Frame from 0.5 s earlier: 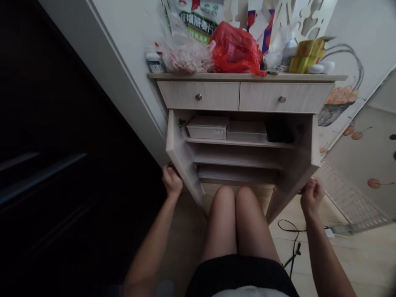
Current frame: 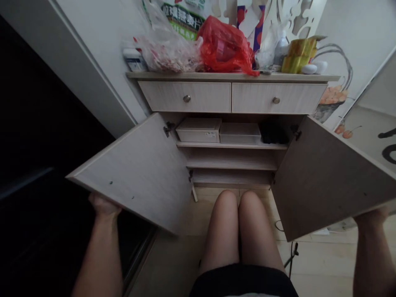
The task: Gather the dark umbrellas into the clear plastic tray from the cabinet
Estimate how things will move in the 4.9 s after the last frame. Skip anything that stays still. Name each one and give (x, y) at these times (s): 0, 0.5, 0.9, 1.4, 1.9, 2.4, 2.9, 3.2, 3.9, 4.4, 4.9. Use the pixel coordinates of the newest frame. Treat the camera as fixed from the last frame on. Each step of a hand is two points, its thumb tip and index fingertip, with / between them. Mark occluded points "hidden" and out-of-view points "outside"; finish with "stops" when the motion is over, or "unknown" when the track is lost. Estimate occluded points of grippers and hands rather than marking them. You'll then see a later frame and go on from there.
pale wood cabinet door: (152, 174) (127, 169) stops
pale wood cabinet door: (308, 175) (323, 171) stops
clear plastic tray: (240, 134) (240, 134) (240, 132) (240, 157) (238, 186) stops
navy plaid folded umbrella: (266, 133) (266, 133) (266, 133) (266, 133) (266, 133) (267, 131) (264, 131) (262, 134) (238, 175) (237, 173) (238, 169)

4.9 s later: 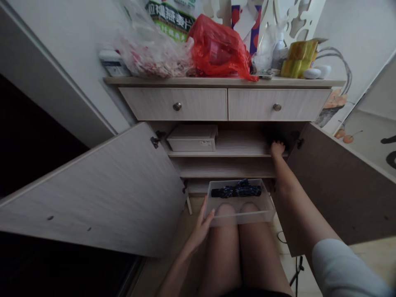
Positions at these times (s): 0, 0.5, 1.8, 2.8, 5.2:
black folded umbrella: (274, 138) (267, 144) (241, 198) stops
dark blue folded umbrella: (285, 142) (285, 142) (285, 142) (272, 146) (253, 203)
left hand: (213, 209)/(207, 196) (214, 208)/(209, 195) (215, 207)/(211, 193) (216, 207)/(210, 194) (214, 143)/(214, 139)
right hand: (272, 146)/(272, 143) (272, 149)/(274, 147) (262, 184)/(260, 183) (278, 148)/(278, 146) unknown

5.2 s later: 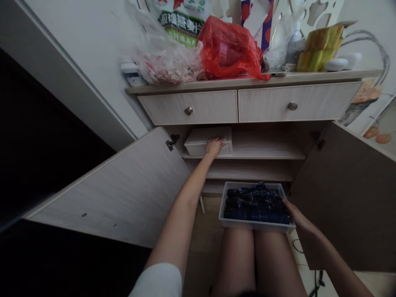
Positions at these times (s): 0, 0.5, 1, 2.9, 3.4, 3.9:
white plastic box: (209, 142) (209, 151) (210, 160) (247, 155) (246, 147) (243, 142)

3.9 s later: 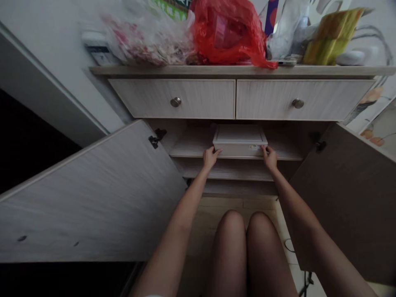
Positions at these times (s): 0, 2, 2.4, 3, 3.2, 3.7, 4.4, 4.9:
pale wood cabinet door: (93, 202) (92, 200) (115, 205) (178, 179) (187, 176) (194, 168) (195, 163) (194, 164)
pale wood cabinet door: (350, 202) (350, 202) (363, 210) (301, 184) (290, 175) (281, 167) stops

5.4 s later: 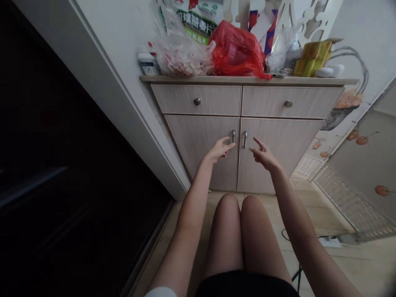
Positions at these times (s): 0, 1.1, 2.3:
left hand: (234, 144)/(231, 138) (227, 161)/(228, 152) (232, 146)/(233, 146)
right hand: (249, 148)/(252, 137) (258, 161)/(257, 149) (246, 144)/(245, 146)

